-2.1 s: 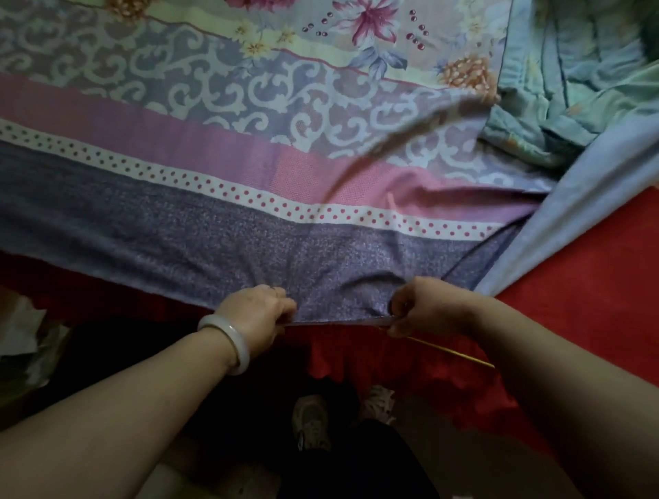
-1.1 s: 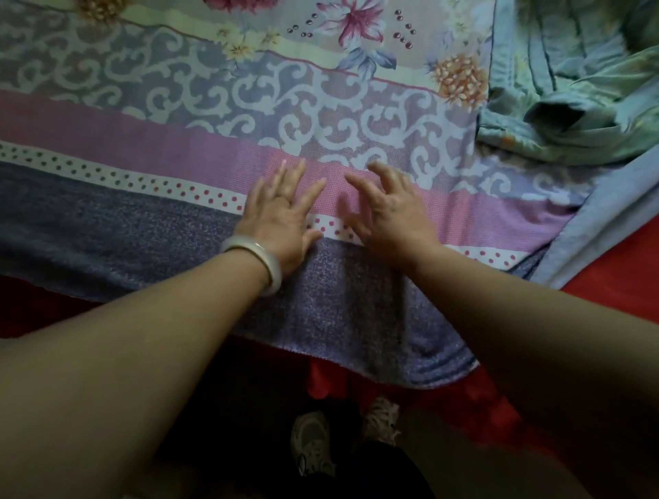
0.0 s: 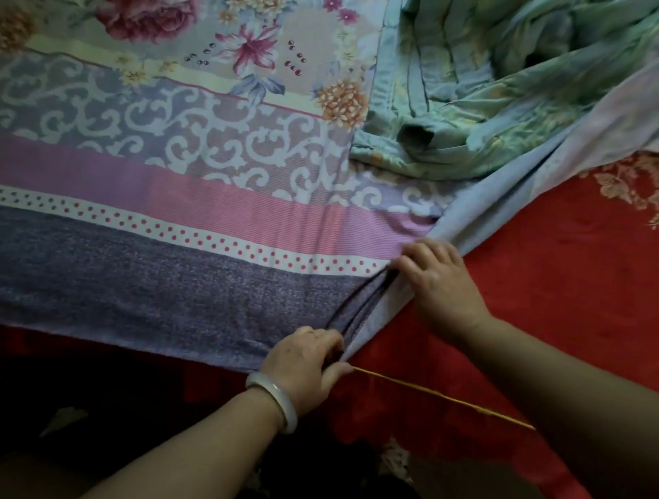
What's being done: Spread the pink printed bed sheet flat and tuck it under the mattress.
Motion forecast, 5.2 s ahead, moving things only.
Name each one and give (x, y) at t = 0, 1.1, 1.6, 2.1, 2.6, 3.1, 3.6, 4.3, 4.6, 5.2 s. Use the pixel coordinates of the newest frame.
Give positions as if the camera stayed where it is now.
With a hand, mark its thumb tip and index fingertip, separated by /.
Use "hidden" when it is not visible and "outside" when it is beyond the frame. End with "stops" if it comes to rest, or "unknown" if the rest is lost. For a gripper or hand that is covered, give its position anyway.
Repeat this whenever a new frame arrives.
pink floral printed bed sheet: (227, 175) (305, 208) (319, 211) (324, 212) (328, 209) (420, 221) (436, 232) (498, 251) (506, 258) (540, 256)
left hand: (355, 361)/(341, 348) (341, 403)/(346, 407) (357, 423)/(346, 405) (373, 281)/(366, 235) (385, 418)/(401, 374) (512, 397)/(510, 379) (538, 439)/(527, 403) (514, 461)/(535, 454) (511, 465)/(533, 462) (563, 317)/(561, 277)
right hand: (410, 281)/(399, 268) (491, 402)/(500, 390) (476, 448)/(476, 433) (387, 266)/(391, 227) (422, 431)/(403, 392) (548, 353)/(538, 347) (619, 299)/(603, 286) outside outside (606, 300)/(592, 279)

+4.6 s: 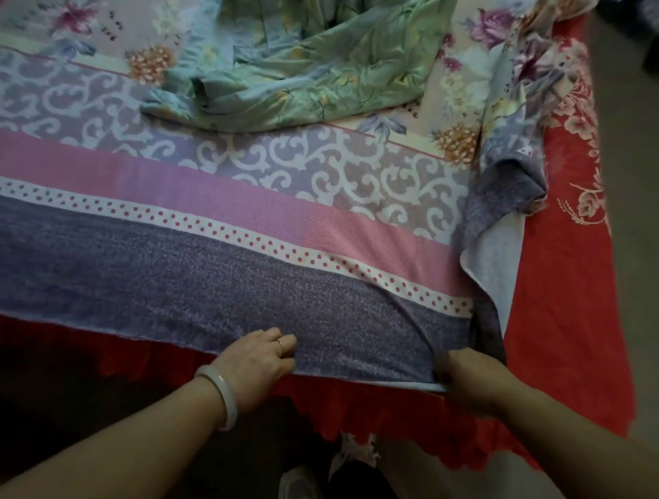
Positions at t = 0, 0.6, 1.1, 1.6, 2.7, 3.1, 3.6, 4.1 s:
pink floral printed bed sheet: (273, 196) (290, 188) (296, 194) (334, 198) (427, 223) (465, 246) (471, 258) (506, 266)
left hand: (267, 393)/(280, 386) (323, 248)/(325, 212) (360, 394)/(379, 364) (476, 381)/(455, 360) (469, 437)/(481, 422) (456, 443)/(479, 433) (448, 439)/(479, 439) (521, 413)/(503, 406)
right hand: (446, 385)/(443, 384) (349, 227)/(348, 212) (404, 407)/(385, 379) (478, 258)/(453, 242) (587, 317)/(591, 319) outside (637, 465)/(639, 451) (619, 379)/(601, 371)

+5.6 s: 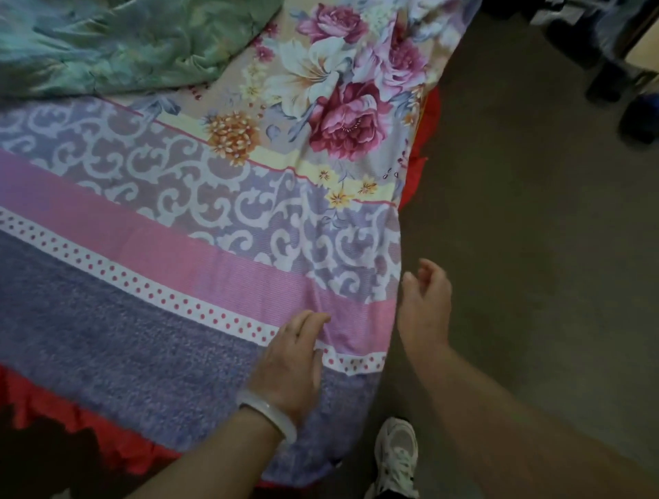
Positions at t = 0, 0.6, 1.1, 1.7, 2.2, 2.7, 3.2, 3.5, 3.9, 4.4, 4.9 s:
pink floral printed bed sheet: (237, 216) (260, 206) (264, 212) (247, 232) (224, 251) (213, 259) (213, 260) (210, 266) (213, 263) (223, 264) (223, 231)
left hand: (318, 348)/(328, 314) (335, 326)/(336, 287) (345, 337)/(345, 303) (311, 403)/(320, 376) outside/(274, 470) (267, 482)/(269, 487) (267, 477)/(269, 484) (265, 478)/(269, 486) (278, 481)/(283, 480) (298, 450)/(281, 363) (267, 488)/(284, 456)
right hand: (410, 271)/(419, 258) (385, 231)/(362, 237) (415, 258)/(394, 257) (392, 345)/(398, 346) (303, 483)/(317, 441) (322, 491)/(324, 471) (314, 482)/(331, 460) (311, 484)/(323, 479) (344, 469)/(341, 463) (287, 391)/(320, 345) (308, 349)/(328, 299)

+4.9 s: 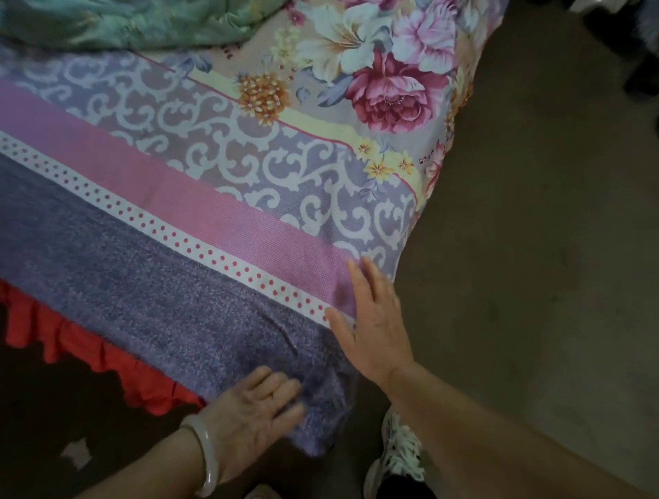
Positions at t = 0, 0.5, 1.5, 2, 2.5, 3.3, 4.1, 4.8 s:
pink floral printed bed sheet: (252, 180) (244, 186) (256, 180) (302, 120) (344, 47) (355, 42) (385, 28) (381, 26)
left hand: (282, 434)/(299, 407) (281, 447)/(283, 452) (311, 381)/(263, 298) (364, 249)/(340, 195) (373, 126)/(351, 107) (465, 153)/(475, 135) (458, 91)/(433, 79) (466, 87)/(463, 78)
right hand: (329, 303)/(351, 258) (320, 320)/(323, 276) (310, 319)/(303, 278) (394, 236)/(377, 213) (374, 135)/(364, 96) (468, 81)/(451, 52) (473, 49)/(474, 42) (485, 54)/(482, 56)

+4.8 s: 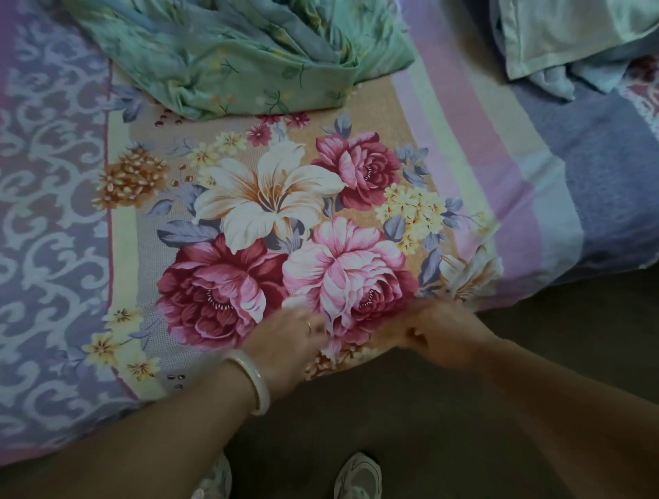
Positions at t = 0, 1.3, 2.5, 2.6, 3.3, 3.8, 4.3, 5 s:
pink floral printed bed sheet: (304, 211) (372, 184) (510, 159) (513, 154) (578, 136) (561, 148) (608, 111) outside
left hand: (314, 352)/(329, 339) (380, 357)/(420, 322) (534, 250)/(531, 227) (533, 234)/(523, 169) (604, 229)/(597, 206) (610, 240)/(599, 247) (633, 201)/(638, 145) outside
right hand: (401, 336)/(403, 332) (474, 336)/(460, 300) (565, 230)/(559, 219) (554, 196)/(547, 163) (655, 237)/outside outside (648, 155)/(645, 137) outside

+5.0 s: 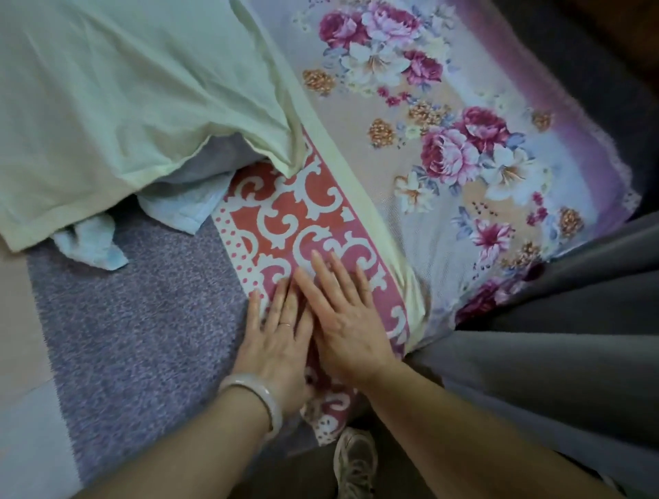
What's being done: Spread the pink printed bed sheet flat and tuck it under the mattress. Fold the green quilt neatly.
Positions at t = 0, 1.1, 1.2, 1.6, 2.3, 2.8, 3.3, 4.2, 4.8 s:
pink floral printed bed sheet: (299, 226) (226, 275) (216, 275) (152, 315) outside outside outside outside outside
left hand: (326, 372)/(309, 286) (199, 402)/(194, 376) (173, 419)/(170, 396) outside outside outside outside outside outside
right hand: (308, 312)/(306, 269) (389, 391)/(369, 360) (389, 395)/(379, 368) (274, 364)/(302, 374) (17, 478)/outside outside outside outside outside

